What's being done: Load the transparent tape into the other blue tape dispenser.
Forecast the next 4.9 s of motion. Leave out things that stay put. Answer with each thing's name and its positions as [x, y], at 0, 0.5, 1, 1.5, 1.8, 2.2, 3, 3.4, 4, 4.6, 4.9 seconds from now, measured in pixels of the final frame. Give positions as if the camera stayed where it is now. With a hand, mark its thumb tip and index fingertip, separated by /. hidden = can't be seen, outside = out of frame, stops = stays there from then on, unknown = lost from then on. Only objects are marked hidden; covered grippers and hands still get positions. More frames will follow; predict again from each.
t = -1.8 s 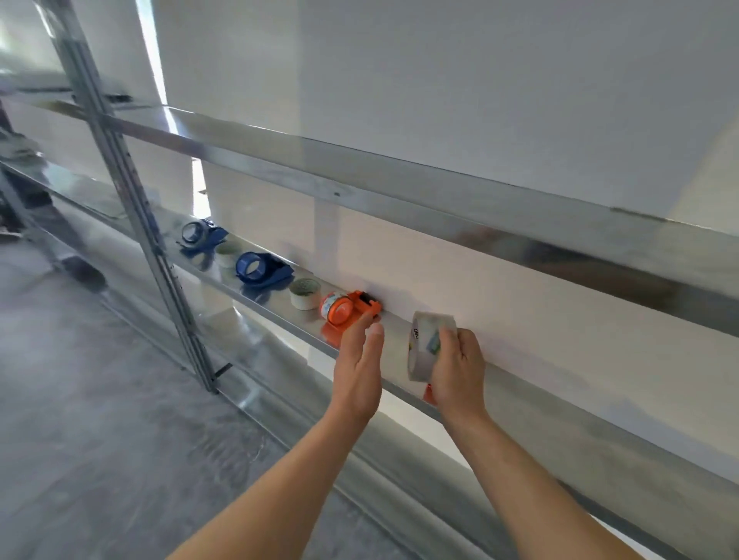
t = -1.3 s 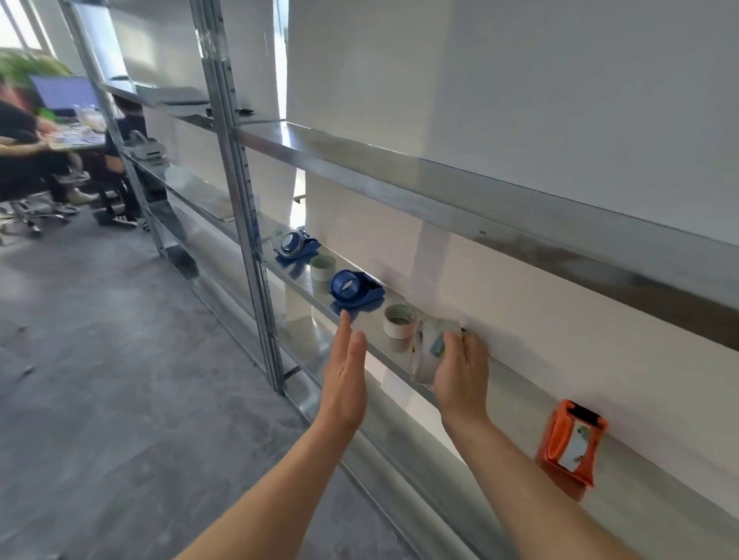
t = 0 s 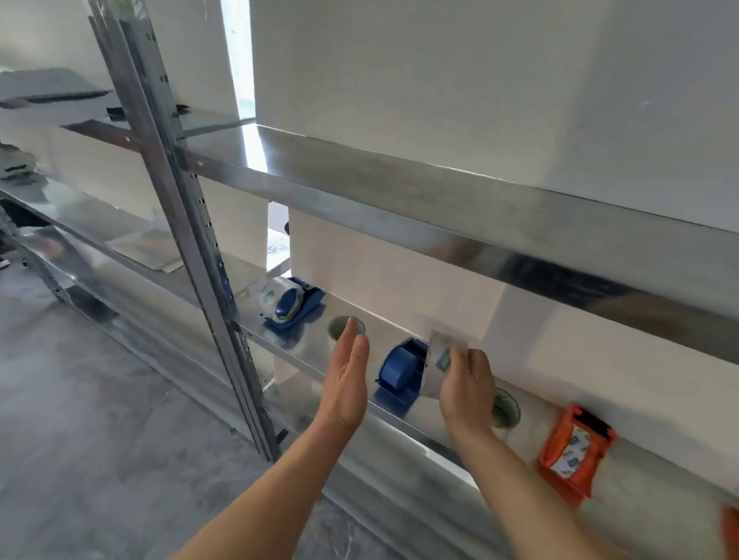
transparent tape roll: [441, 364] [433, 361] [431, 355] [427, 365] [427, 368] [429, 367] [413, 357] [405, 357] [404, 358] [399, 373] [400, 375]
left hand: [363, 335]/[355, 314] [376, 315]/[374, 304] [381, 305]/[387, 300] [390, 322]/[396, 317] [395, 329]/[397, 324] [395, 360]/[399, 337] [401, 343]/[417, 336] [404, 332]/[408, 349] [402, 332]/[409, 340] [401, 363]/[402, 348] [396, 364]/[402, 349]
right hand: [457, 349]/[447, 357] [454, 347]/[441, 355] [451, 344]/[439, 352] [443, 360]/[432, 364] [441, 360]/[431, 363] [445, 360]/[436, 367] [428, 351]/[420, 354] [423, 349]/[413, 354] [423, 348]/[411, 357] [413, 373]/[406, 375] [411, 370]/[420, 372]

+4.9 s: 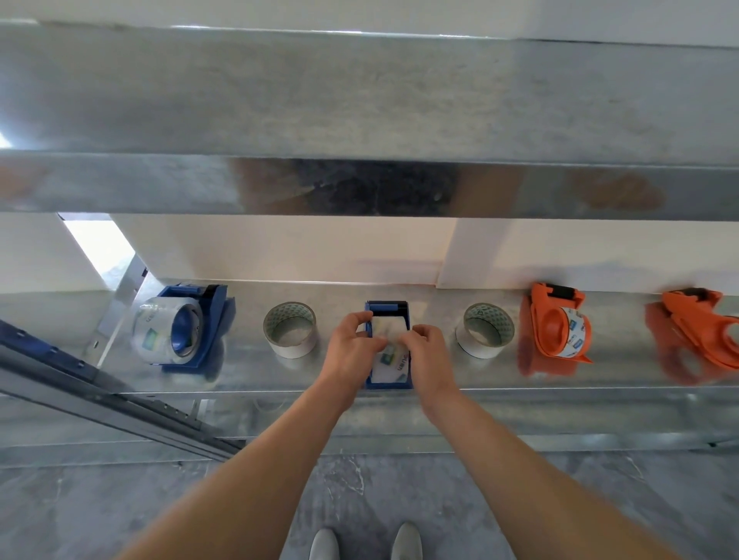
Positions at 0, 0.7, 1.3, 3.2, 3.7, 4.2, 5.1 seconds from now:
transparent tape roll: [389, 349] [382, 346] [359, 324] hidden hidden hidden [372, 341]
blue tape dispenser: [388, 343] [399, 341] [402, 306] [385, 359] [377, 365] [378, 370] [377, 374]
left hand: [381, 341]/[375, 317] [359, 337]/[373, 313] [366, 298]/[363, 313] unknown
right hand: [399, 338]/[405, 332] [420, 326]/[403, 336] [415, 326]/[390, 303] [403, 390]/[384, 354] [398, 396]/[393, 359] [395, 404]/[379, 359] [382, 401]/[372, 359]

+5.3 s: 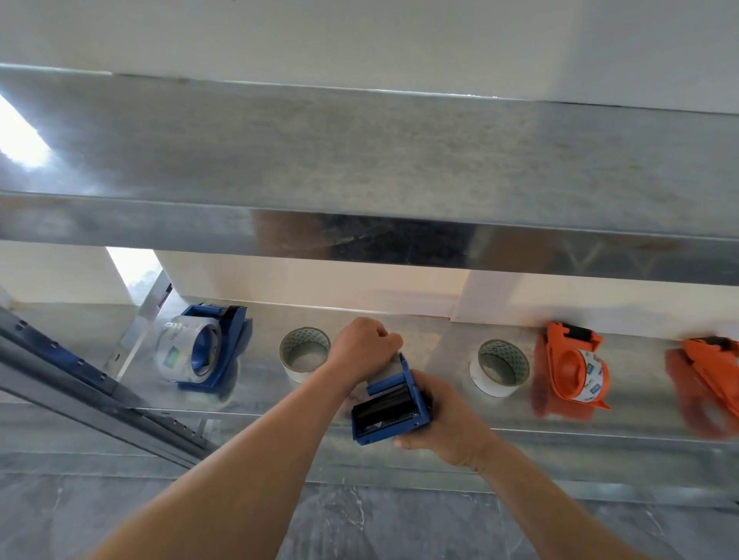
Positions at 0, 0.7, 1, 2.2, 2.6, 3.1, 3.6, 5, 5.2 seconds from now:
transparent tape roll: [387, 373] [391, 372] [388, 375] [399, 359] [400, 357] [403, 363] [407, 370] hidden hidden
blue tape dispenser: [390, 408] [394, 407] [393, 409] [402, 398] [402, 396] [419, 383] [442, 374] [444, 379] [445, 381]
left hand: [392, 341]/[382, 353] [405, 332]/[398, 351] [402, 342]/[391, 352] [395, 337]/[398, 350] [397, 340]/[400, 354] [400, 320]/[403, 331] [394, 316]/[400, 325] [395, 327]/[404, 334] [389, 326]/[401, 334]
right hand: [395, 437]/[387, 391] [396, 436]/[390, 391] [395, 437]/[390, 393] [405, 436]/[397, 386] [402, 434]/[395, 381] [411, 423]/[406, 377] [430, 414]/[421, 371] [435, 420]/[429, 377] [435, 421]/[430, 377]

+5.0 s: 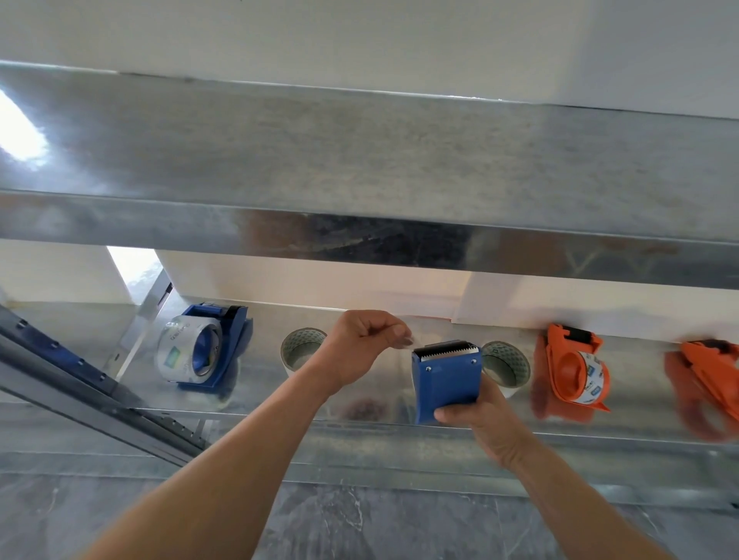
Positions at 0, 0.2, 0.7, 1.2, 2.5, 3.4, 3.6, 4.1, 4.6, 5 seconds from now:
blue tape dispenser: [446, 381] [447, 382] [445, 386] [428, 394] [422, 388] [427, 373] [420, 356] [417, 338] [416, 339] [423, 349]
left hand: [397, 329]/[407, 336] [391, 327]/[403, 336] [393, 330]/[407, 339] [415, 320]/[421, 332] [392, 288]/[399, 298] [406, 322]/[410, 328] [412, 351]/[415, 351] [409, 377]/[408, 328] [413, 369]/[412, 322] [416, 360]/[425, 346]
right hand: [437, 422]/[431, 378] [437, 423]/[432, 378] [438, 426]/[430, 382] [428, 429]/[423, 389] [415, 405]/[417, 389] [409, 376]/[412, 370] [404, 361]/[405, 364] [429, 314]/[402, 323] [426, 317]/[402, 330] [436, 329]/[408, 346]

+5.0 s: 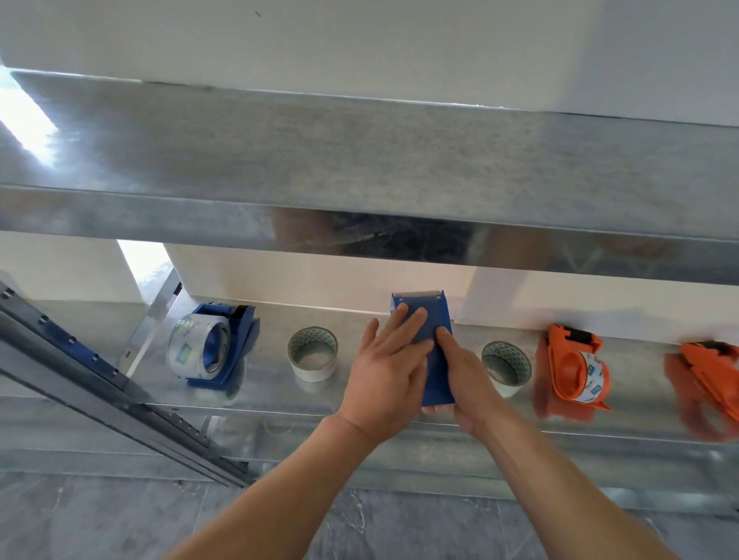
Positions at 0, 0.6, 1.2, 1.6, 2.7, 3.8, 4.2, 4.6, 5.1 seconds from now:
blue tape dispenser: [426, 346] [426, 346] [413, 341] [416, 342] [406, 365] stops
left hand: [420, 355]/[429, 343] [375, 335]/[411, 348] [372, 337]/[383, 349] [389, 327]/[387, 338] [400, 356]/[392, 341] [400, 352]/[383, 335] stops
right hand: [440, 326]/[412, 343] [444, 327]/[414, 345] [436, 333]/[420, 345] [421, 358]/[417, 347] [413, 368]/[417, 384] [425, 367]/[435, 370] stops

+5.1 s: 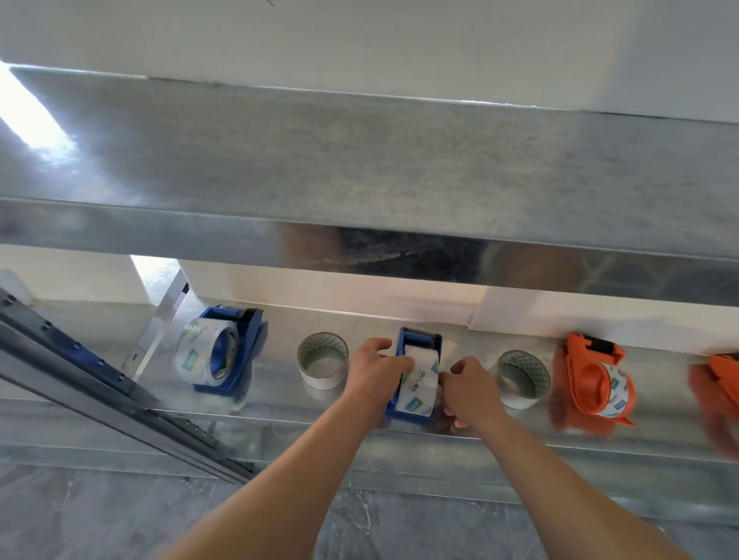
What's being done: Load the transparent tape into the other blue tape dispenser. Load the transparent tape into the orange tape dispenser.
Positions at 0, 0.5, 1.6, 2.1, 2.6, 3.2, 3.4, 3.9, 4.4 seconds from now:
left hand: [411, 358]/[392, 340] [410, 357]/[391, 340] [415, 369]/[403, 348] [492, 404]/[470, 376] [599, 433]/[572, 403] [631, 422]/[605, 393] [632, 416]/[607, 390] [646, 398]/[614, 376] [629, 385]/[593, 374]
right hand: [443, 374]/[451, 375] [446, 375]/[455, 374] [464, 381]/[472, 381] [528, 409]/[533, 404] [641, 438]/[638, 430] [671, 434]/[675, 430] [676, 428]/[679, 424] [683, 406]/[680, 399] [683, 388]/[682, 391]

